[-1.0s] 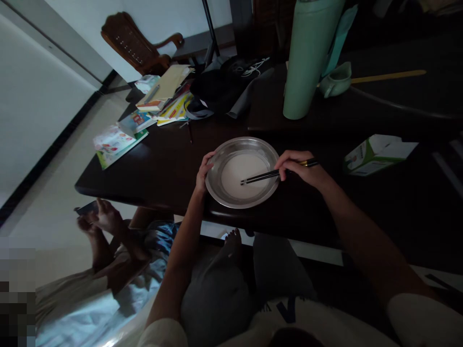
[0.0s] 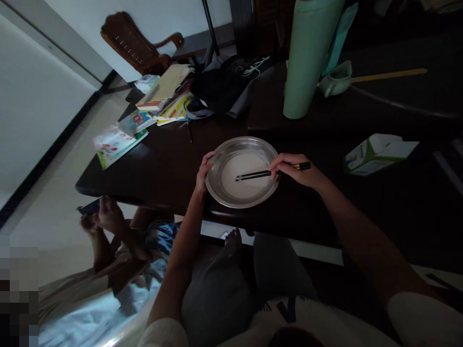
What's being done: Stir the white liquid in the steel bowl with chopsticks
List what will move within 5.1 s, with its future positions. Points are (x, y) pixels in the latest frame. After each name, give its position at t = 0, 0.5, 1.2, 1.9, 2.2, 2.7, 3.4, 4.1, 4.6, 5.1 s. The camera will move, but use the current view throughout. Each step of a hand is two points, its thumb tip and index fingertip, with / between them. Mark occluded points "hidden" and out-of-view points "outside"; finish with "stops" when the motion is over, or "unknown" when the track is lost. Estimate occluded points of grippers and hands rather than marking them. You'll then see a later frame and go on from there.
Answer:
pair of black chopsticks with gold bands: (273, 172) (276, 168) (279, 172) (279, 167) (273, 173) (275, 170) (280, 172) (276, 169) (279, 167) (283, 169)

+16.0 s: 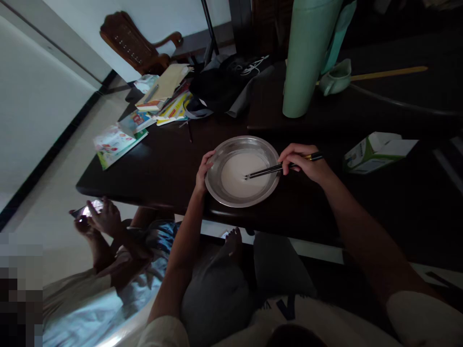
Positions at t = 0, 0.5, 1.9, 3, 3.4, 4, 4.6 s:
pair of black chopsticks with gold bands: (284, 166) (278, 170) (274, 165) (283, 164) (283, 164) (273, 166) (283, 161)

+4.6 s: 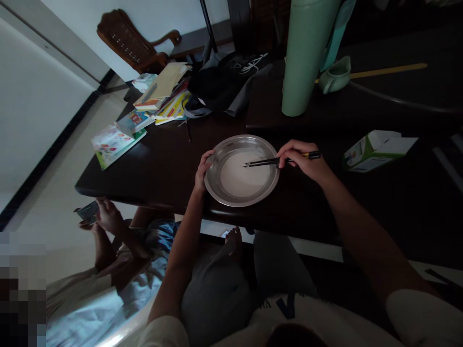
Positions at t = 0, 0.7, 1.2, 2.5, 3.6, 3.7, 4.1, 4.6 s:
pair of black chopsticks with gold bands: (282, 160) (272, 165) (276, 160) (278, 160) (277, 166) (272, 164) (273, 165) (278, 159)
right hand: (282, 153)/(277, 159) (275, 160)/(269, 165) (278, 155)/(272, 161) (280, 154)/(274, 160) (277, 158)/(273, 163) (275, 159)/(270, 164) (277, 158)/(271, 163) (279, 151)/(273, 153)

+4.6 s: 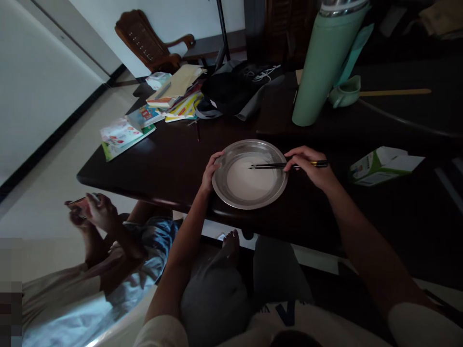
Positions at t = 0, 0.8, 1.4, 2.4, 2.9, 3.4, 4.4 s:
pair of black chopsticks with gold bands: (289, 165) (279, 168) (276, 166) (287, 167) (293, 167) (292, 168) (282, 173)
right hand: (291, 157)/(284, 158) (292, 156)/(289, 158) (285, 154)/(284, 161) (295, 154)/(286, 167) (304, 150)/(294, 169) (302, 152)/(296, 172) (292, 158)/(288, 174)

